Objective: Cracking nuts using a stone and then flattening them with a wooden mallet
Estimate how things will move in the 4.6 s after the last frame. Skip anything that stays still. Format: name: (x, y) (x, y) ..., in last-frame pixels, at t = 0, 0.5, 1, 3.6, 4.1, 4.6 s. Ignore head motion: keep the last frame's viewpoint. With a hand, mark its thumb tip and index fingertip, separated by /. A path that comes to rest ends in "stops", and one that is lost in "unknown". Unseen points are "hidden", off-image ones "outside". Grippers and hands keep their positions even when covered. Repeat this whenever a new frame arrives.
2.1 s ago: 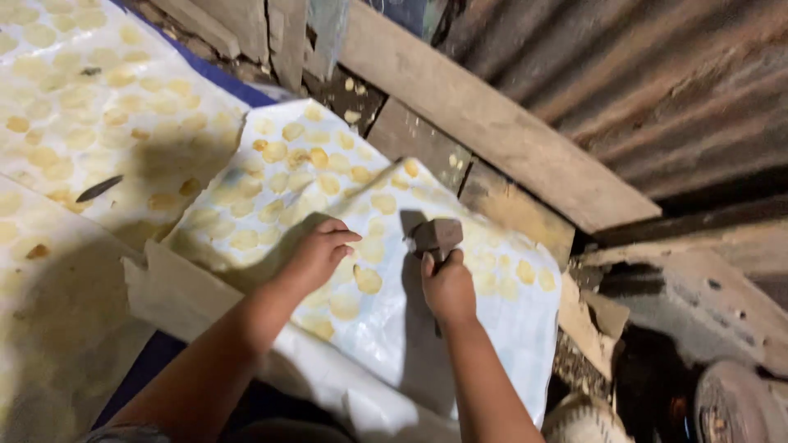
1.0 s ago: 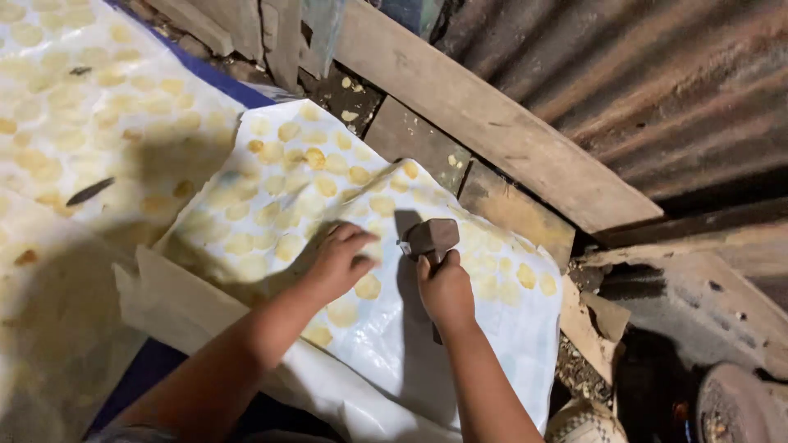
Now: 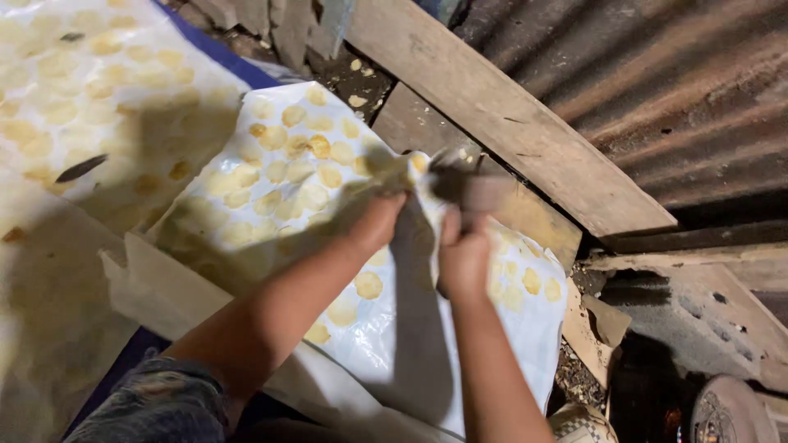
wooden mallet: (468, 203) (449, 215) (514, 226) (400, 300) stops
left hand: (410, 193)/(404, 193) (346, 260)/(351, 254) (398, 248)/(401, 228) unknown
right hand: (454, 210)/(454, 222) (435, 225)/(453, 237) (493, 239)/(486, 265) outside (721, 437)/outside outside

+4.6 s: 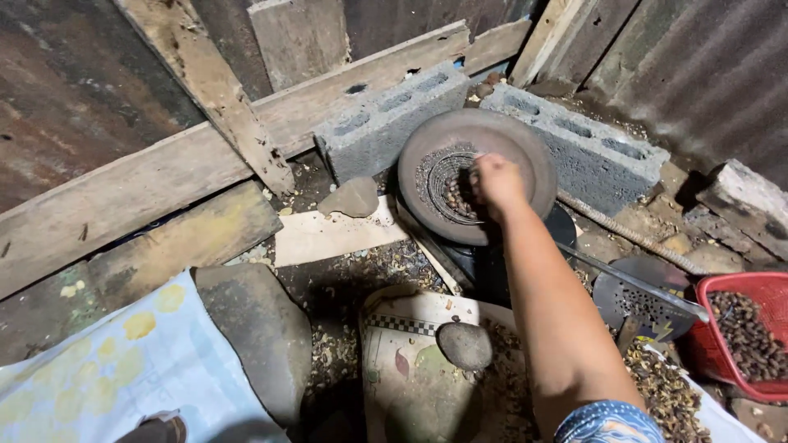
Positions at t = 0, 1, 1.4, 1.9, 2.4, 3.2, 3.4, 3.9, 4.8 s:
round grey stone: (465, 345) (527, 406) (478, 416) (495, 419) (474, 414) (486, 394) (476, 409) (473, 383) (467, 384)
handful of roasted nuts: (488, 180) (446, 409) (442, 408) (450, 411) (441, 406) (436, 403) (441, 393) (433, 403) (430, 399)
left hand: (277, 431)/(300, 409) (462, 426)/(462, 417) (456, 418)/(455, 406) (462, 420)/(459, 411) (449, 412)/(452, 398) (442, 409)/(438, 395) (453, 405)/(447, 397) (437, 409)/(437, 392) (433, 408)/(426, 392)
right hand: (481, 163)/(478, 162) (521, 435)/(525, 392) outside/(480, 406) outside/(493, 403) outside/(477, 411) (480, 420)/(488, 386) outside/(478, 405) (470, 409)/(475, 372) (466, 416)/(469, 377)

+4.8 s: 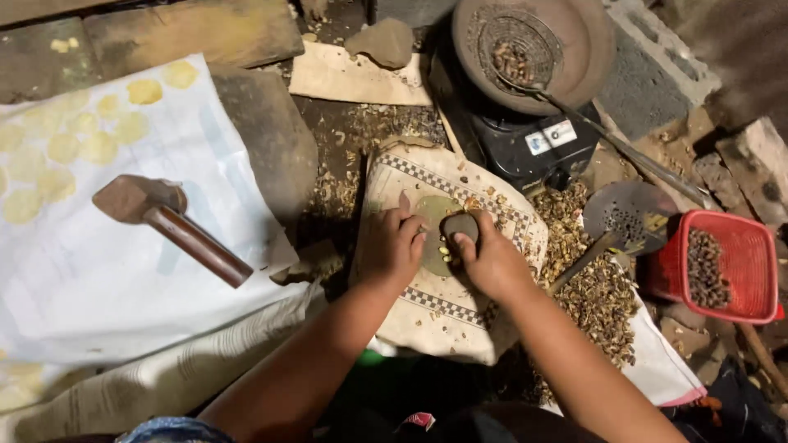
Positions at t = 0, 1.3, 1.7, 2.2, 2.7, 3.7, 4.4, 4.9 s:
round grey stone: (461, 229) (457, 227) (457, 226) (436, 223) (449, 231) (446, 232) (444, 211) (420, 205)
handful of roasted nuts: (424, 234) (428, 234) (432, 239) (416, 227) (427, 242) (425, 240) (432, 244) (442, 252)
left hand: (424, 242)/(422, 227) (431, 235)/(434, 224) (426, 232)/(428, 220) (421, 235)/(423, 216) (428, 236)/(424, 225) (424, 227)/(424, 221) (406, 227)/(417, 213) (405, 229)/(405, 197)
right hand: (458, 244)/(468, 218) (452, 244)/(456, 214) (454, 238)/(463, 214) (442, 241)/(445, 209) (450, 247)/(460, 215) (451, 249)/(455, 220) (443, 225)/(453, 203) (428, 224)/(433, 191)

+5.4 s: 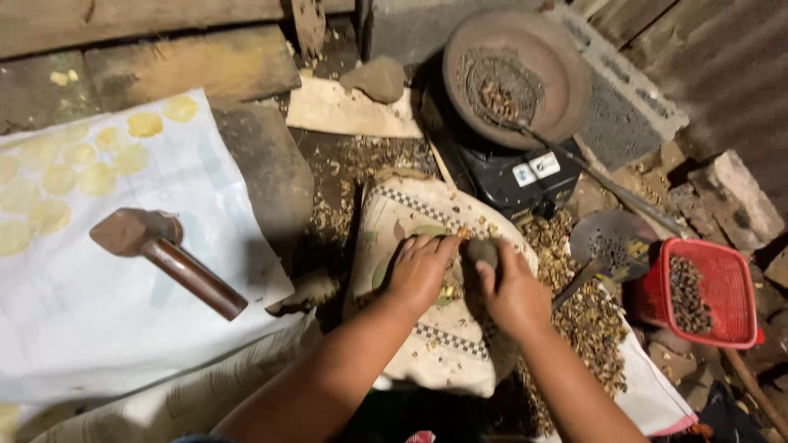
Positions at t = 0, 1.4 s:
round grey stone: (481, 253) (501, 269)
left hand: (443, 261)/(455, 237) (427, 317)/(436, 284)
right hand: (478, 267)/(490, 241) (488, 275)/(490, 261)

